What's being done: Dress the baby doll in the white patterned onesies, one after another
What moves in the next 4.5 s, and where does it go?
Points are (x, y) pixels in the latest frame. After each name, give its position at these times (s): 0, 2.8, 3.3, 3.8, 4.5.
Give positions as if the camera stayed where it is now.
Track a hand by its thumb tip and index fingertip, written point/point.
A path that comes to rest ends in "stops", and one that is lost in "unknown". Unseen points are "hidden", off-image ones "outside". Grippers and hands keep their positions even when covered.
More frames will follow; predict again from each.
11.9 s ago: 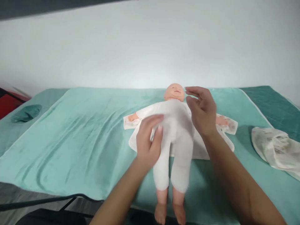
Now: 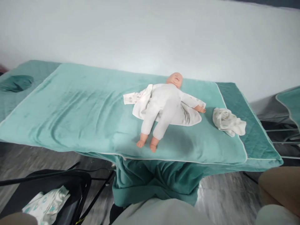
baby doll: (164, 102) (164, 102) (164, 102) (164, 102) (165, 111)
white patterned baby shirt: (180, 112) (180, 112) (180, 112) (180, 112) (144, 100)

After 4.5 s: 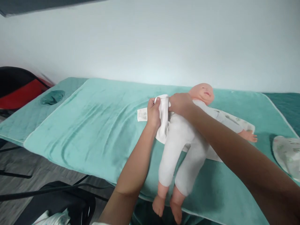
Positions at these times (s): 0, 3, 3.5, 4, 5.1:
baby doll: (188, 131) (185, 129) (185, 129) (185, 129) (177, 129)
white patterned baby shirt: (164, 120) (177, 126) (175, 125) (178, 125) (203, 133)
left hand: (159, 96)/(159, 102) (161, 112)/(162, 111) (162, 112)/(163, 112) (163, 113)/(165, 113) (213, 111)/(216, 108)

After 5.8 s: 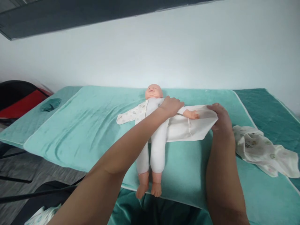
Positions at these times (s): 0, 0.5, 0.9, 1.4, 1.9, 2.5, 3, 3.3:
white patterned baby shirt: (178, 126) (178, 125) (162, 124) (158, 121) (160, 119) (157, 119) (160, 118) (160, 117)
left hand: (176, 109)/(179, 109) (180, 112)/(180, 106) (162, 99)/(165, 99) (148, 102)/(149, 101) (124, 124)/(124, 115) (120, 119)/(121, 111) (119, 118)/(121, 112) (117, 121)/(119, 114)
right hand: (207, 107)/(215, 112) (192, 104)/(194, 107) (168, 125)/(163, 113) (165, 125)/(161, 118) (173, 120)/(173, 118) (170, 136)/(173, 136) (194, 127)/(201, 121) (204, 120)/(208, 115)

